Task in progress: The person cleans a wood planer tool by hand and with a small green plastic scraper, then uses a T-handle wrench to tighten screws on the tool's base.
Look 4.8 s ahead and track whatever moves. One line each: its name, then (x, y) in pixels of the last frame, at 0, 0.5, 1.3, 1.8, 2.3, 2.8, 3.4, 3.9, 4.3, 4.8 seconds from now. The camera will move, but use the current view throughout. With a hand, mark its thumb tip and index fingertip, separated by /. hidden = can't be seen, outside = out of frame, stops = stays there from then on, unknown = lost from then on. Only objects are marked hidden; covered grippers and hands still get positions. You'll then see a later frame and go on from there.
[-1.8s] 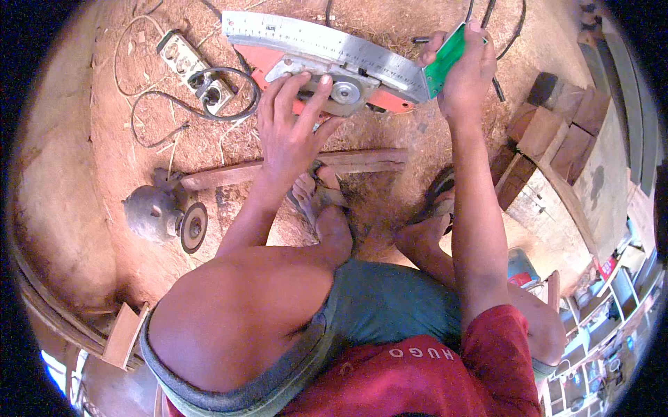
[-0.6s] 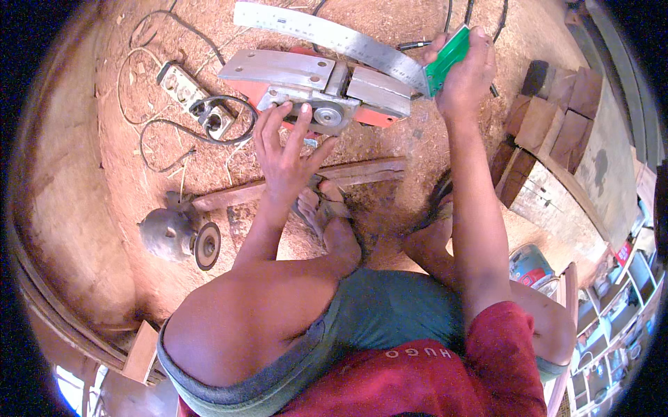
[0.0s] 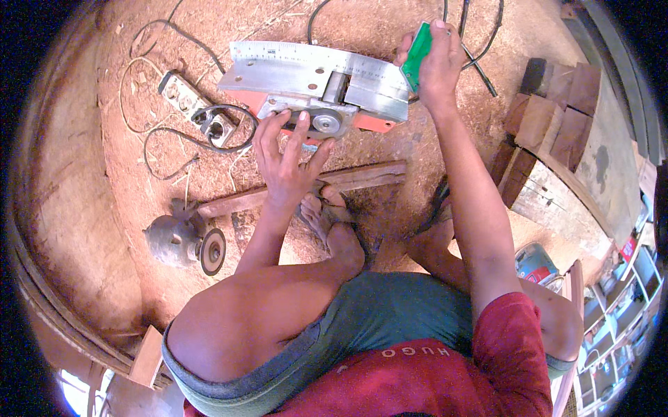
orange and silver electric planer: (315, 100) (314, 102) (316, 102) (316, 96) (346, 60) hidden outside (251, 8) (218, 4) outside
steel try square with green handle: (339, 60) (337, 62) (383, 63) (348, 59) (369, 18) hidden hidden hidden hidden hidden
left hand: (329, 143)/(307, 114) (333, 143)/(307, 114) (268, 123)/(263, 122) (291, 117)/(287, 117) (303, 74)/(311, 72) unknown
right hand: (436, 20)/(417, 33) (430, 20)/(412, 34) (472, 49)/(452, 60) (399, 70)/(396, 80) (457, 34)/(448, 50) unknown

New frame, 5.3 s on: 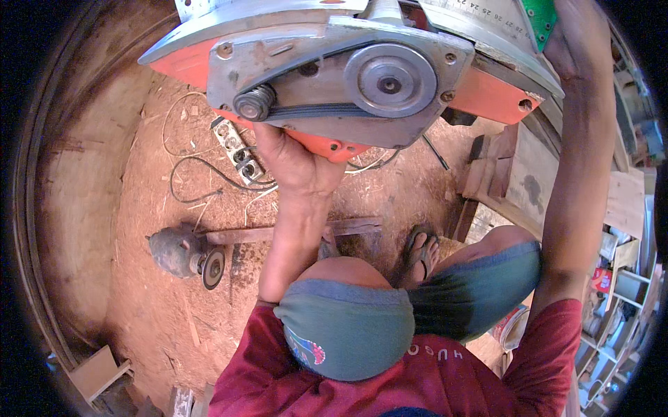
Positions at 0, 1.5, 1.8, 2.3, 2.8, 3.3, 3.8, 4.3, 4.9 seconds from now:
orange and silver electric planer: (344, 75) (328, 83) (334, 83) (330, 82) (329, 85) (324, 88) (323, 90) (322, 88) (319, 93)
steel try square with green handle: (480, 13) (448, 8) (448, 6) outside outside outside outside (375, 2) (366, 4)
left hand: (245, 96)/(282, 56) (236, 111)/(277, 65) (241, 107)/(283, 63) (245, 110)/(286, 68) (248, 117)/(286, 75) (248, 110)/(279, 72) (247, 112)/(278, 72) (243, 113)/(279, 73) (241, 111)/(275, 71)

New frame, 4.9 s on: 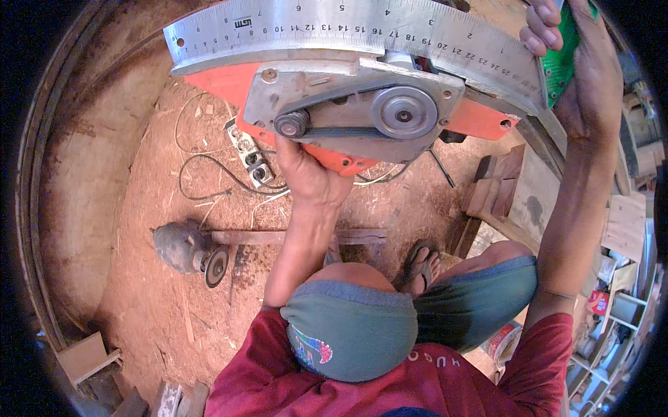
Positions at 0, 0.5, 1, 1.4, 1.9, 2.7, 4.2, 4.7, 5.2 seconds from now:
orange and silver electric planer: (350, 104) (335, 158) (354, 180) (347, 180) (345, 179) (350, 171) stops
steel try square with green handle: (407, 26) (494, 73) (433, 156) (426, 158) (424, 153) (426, 147) (374, 157) stops
left hand: (274, 112)/(309, 78) (283, 157)/(308, 141) (317, 177)/(335, 175) (314, 179)/(331, 175) (317, 190)/(315, 196) (358, 204)/(357, 184) stops

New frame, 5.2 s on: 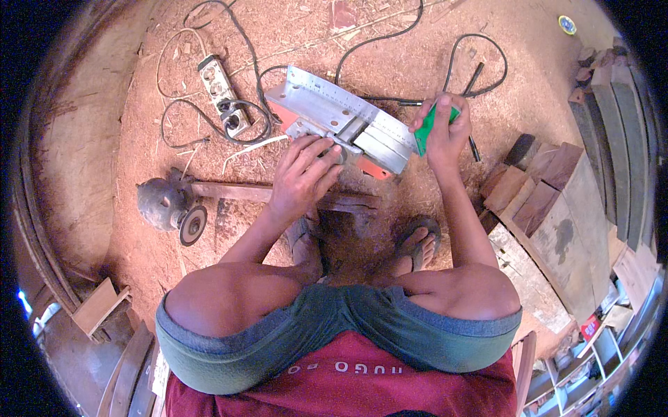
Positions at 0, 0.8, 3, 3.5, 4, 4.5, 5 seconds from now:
steel try square with green handle: (365, 111) (365, 110) (367, 111) (366, 111) (366, 111) (361, 117) (357, 125)

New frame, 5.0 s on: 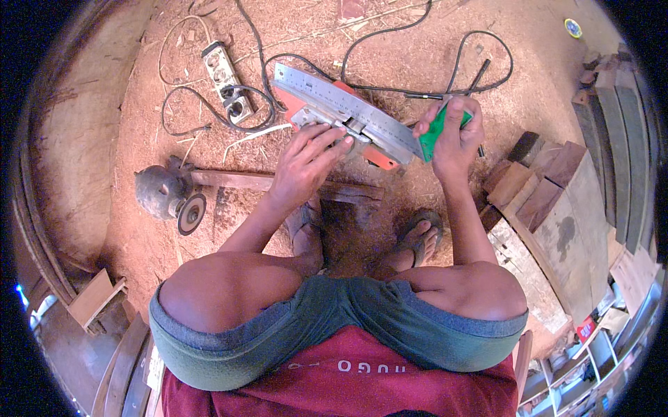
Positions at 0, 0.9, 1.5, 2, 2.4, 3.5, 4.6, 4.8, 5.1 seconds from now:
steel try square with green handle: (365, 114) (363, 113) (364, 114) (364, 113) (363, 114) (360, 114) (429, 34) (424, 22) (424, 22)
left hand: (334, 158)/(349, 141) (336, 158)/(349, 140) (333, 161)/(350, 143) (332, 161)/(351, 142) (333, 162)/(351, 143) (332, 166)/(353, 145) (339, 156)/(348, 139) (338, 160)/(345, 136) (316, 141)/(331, 99)
right hand: (454, 99)/(445, 102) (451, 104)/(442, 106) (449, 104)/(442, 106) (451, 104)/(442, 106) (450, 104)/(442, 106) (456, 104)/(451, 106) (475, 64)/(464, 63) (470, 85)/(479, 88) (461, 94)/(469, 101)

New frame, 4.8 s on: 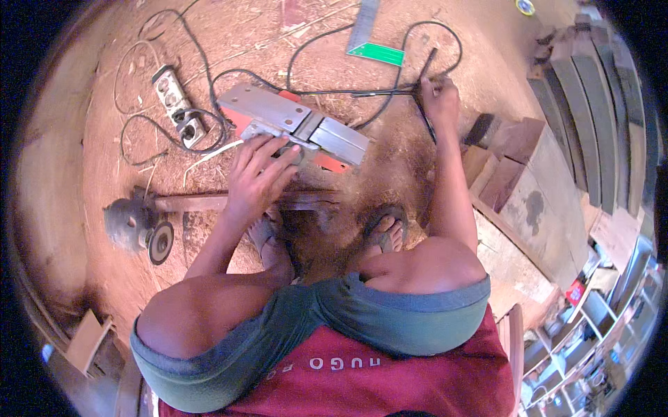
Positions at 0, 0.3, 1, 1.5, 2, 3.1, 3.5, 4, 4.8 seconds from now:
orange and silver electric planer: (292, 125) (293, 130) (295, 146) (290, 153) (289, 150) (277, 147) stops
black three-way T-handle socket wrench: (420, 89) (411, 90) (445, 122) (467, 159) (487, 172) (182, 55) (201, 69) (212, 70) (213, 60)
left hand: (290, 170)/(294, 145) (269, 153)/(277, 110) (269, 169)/(266, 133) (267, 180)/(255, 140) (257, 154)/(243, 140) (283, 200)/(301, 176) (285, 199)/(305, 178) (277, 174)/(278, 151) (177, 41)/(186, 63)
right hand: (419, 76)/(429, 77) (411, 86)/(420, 91) (439, 94)/(455, 95) (458, 111)/(471, 110) (462, 142)/(470, 132) (292, 65)/(290, 53) (277, 72)/(281, 61) (274, 80)/(277, 70) (312, 37)/(349, 40)

